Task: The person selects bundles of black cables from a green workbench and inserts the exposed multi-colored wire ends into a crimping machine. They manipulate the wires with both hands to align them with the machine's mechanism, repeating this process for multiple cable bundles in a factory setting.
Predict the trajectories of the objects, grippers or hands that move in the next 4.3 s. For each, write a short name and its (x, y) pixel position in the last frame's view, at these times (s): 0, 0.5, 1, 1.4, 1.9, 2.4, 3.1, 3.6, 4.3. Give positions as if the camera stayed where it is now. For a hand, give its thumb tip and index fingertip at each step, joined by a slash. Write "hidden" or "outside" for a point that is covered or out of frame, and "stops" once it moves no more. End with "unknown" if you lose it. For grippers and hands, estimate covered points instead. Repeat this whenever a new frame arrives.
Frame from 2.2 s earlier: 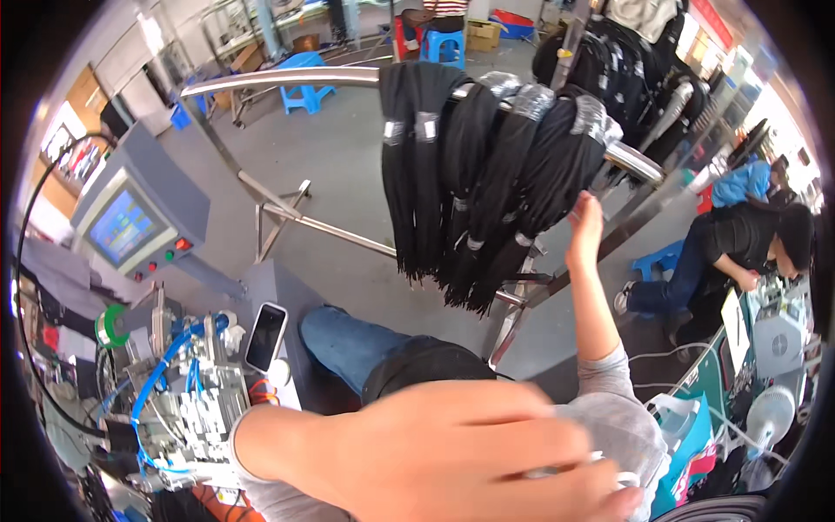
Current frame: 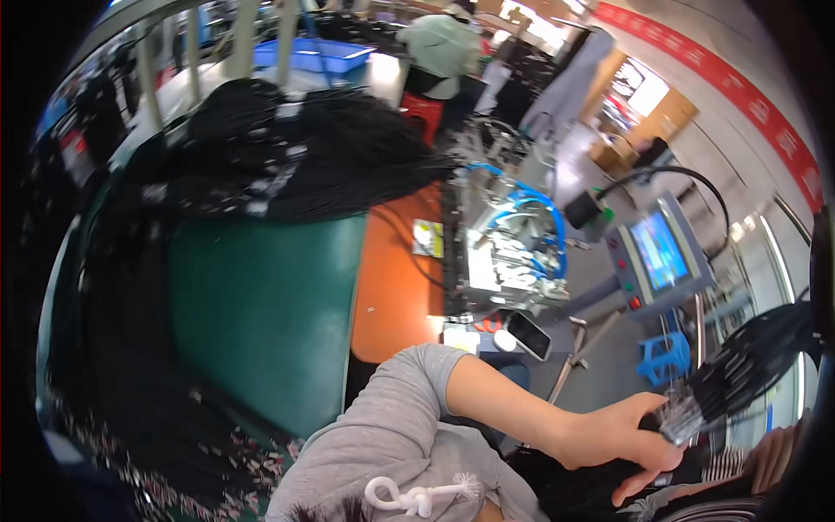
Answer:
bundle of black cables: (737, 365) (518, 194) (172, 307) (279, 246) (301, 285) (265, 256) (280, 216) (287, 209) (291, 226)
left hand: (670, 463)/(665, 455) (395, 131)/(476, 165) (94, 194)/(125, 170) (149, 208)/(153, 218) (163, 232)/(166, 240) (96, 207)/(101, 181) (199, 212)/(172, 178) (115, 295)/(92, 261) (305, 249)/(331, 261)

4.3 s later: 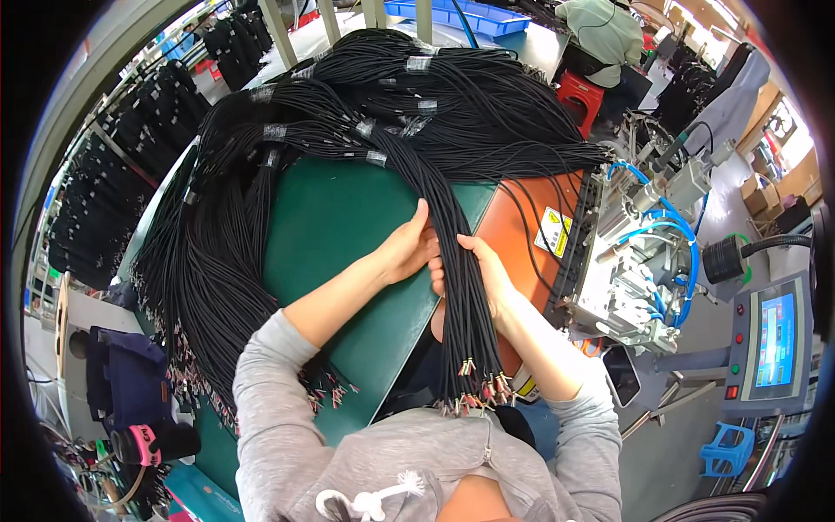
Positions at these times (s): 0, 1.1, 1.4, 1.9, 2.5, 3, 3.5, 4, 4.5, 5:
bundle of black cables: (424, 183) (444, 190) (452, 200) (485, 240) (501, 259) (504, 258) (492, 265) (482, 269) (479, 270) (484, 265)
left hand: (431, 210)/(456, 229) (408, 225)/(397, 234) (484, 289)/(518, 272) (522, 333)/(537, 329) (542, 353)/(561, 338) (546, 349)/(559, 336) (541, 351)/(555, 343) (541, 346)/(564, 344) (541, 343)/(562, 340) (544, 337)/(557, 332)
right hand: (457, 237)/(437, 253) (519, 278)/(505, 283) (564, 314)/(515, 317) (560, 364)/(569, 342) (551, 366)/(570, 361) (560, 346)/(568, 341) (565, 355)/(575, 356) (570, 353)/(573, 349) (565, 345)/(569, 348) (565, 343)/(566, 345)

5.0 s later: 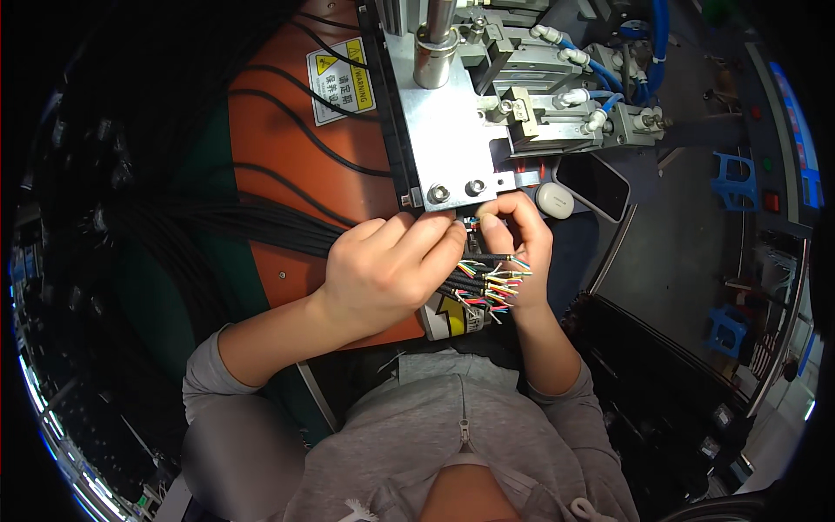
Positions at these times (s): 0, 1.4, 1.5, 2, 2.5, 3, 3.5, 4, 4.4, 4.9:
bundle of black cables: (274, 224) (263, 228) (265, 229) (274, 233) (271, 235) (268, 222) (250, 217) (227, 222) (238, 224) (268, 229)
left hand: (434, 246)/(448, 228) (451, 268)/(439, 257) (446, 268)/(441, 256) (443, 273)/(467, 242) (438, 254)/(467, 225) (437, 244)/(447, 228) (420, 248)/(424, 230) (440, 274)/(475, 245) (450, 266)/(451, 246) (441, 262)/(442, 249)
right hand: (480, 216)/(484, 215) (464, 247)/(474, 237) (465, 241)/(481, 239) (492, 243)/(497, 238) (484, 229)/(488, 229) (477, 221)/(476, 229) (462, 277)/(450, 252) (482, 268)/(493, 261) (468, 245)/(476, 236) (468, 236)/(484, 241)

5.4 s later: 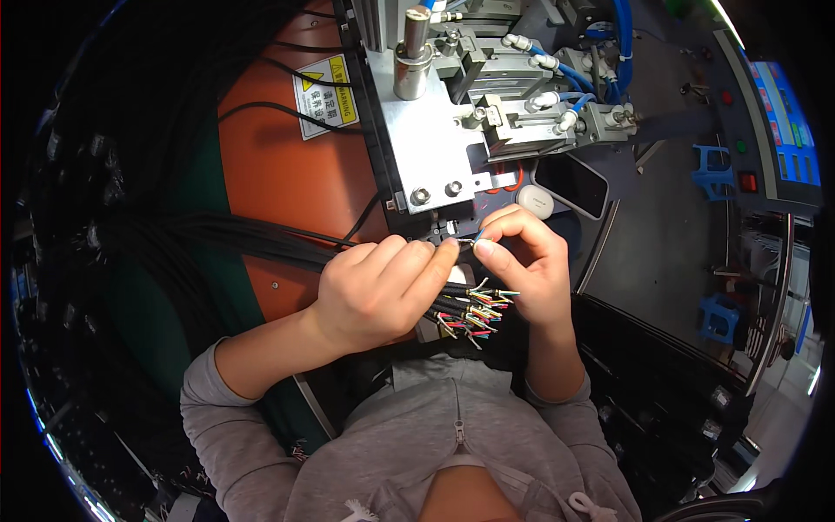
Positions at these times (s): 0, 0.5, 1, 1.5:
bundle of black cables: (261, 240) (261, 248) (260, 238) (214, 227)
left hand: (426, 274)/(448, 242) (421, 257)/(450, 235) (425, 253)/(446, 228) (417, 253)/(425, 224)
right hand: (476, 247)/(481, 242) (464, 232)/(470, 233) (464, 220)/(464, 223) (468, 247)/(472, 229)

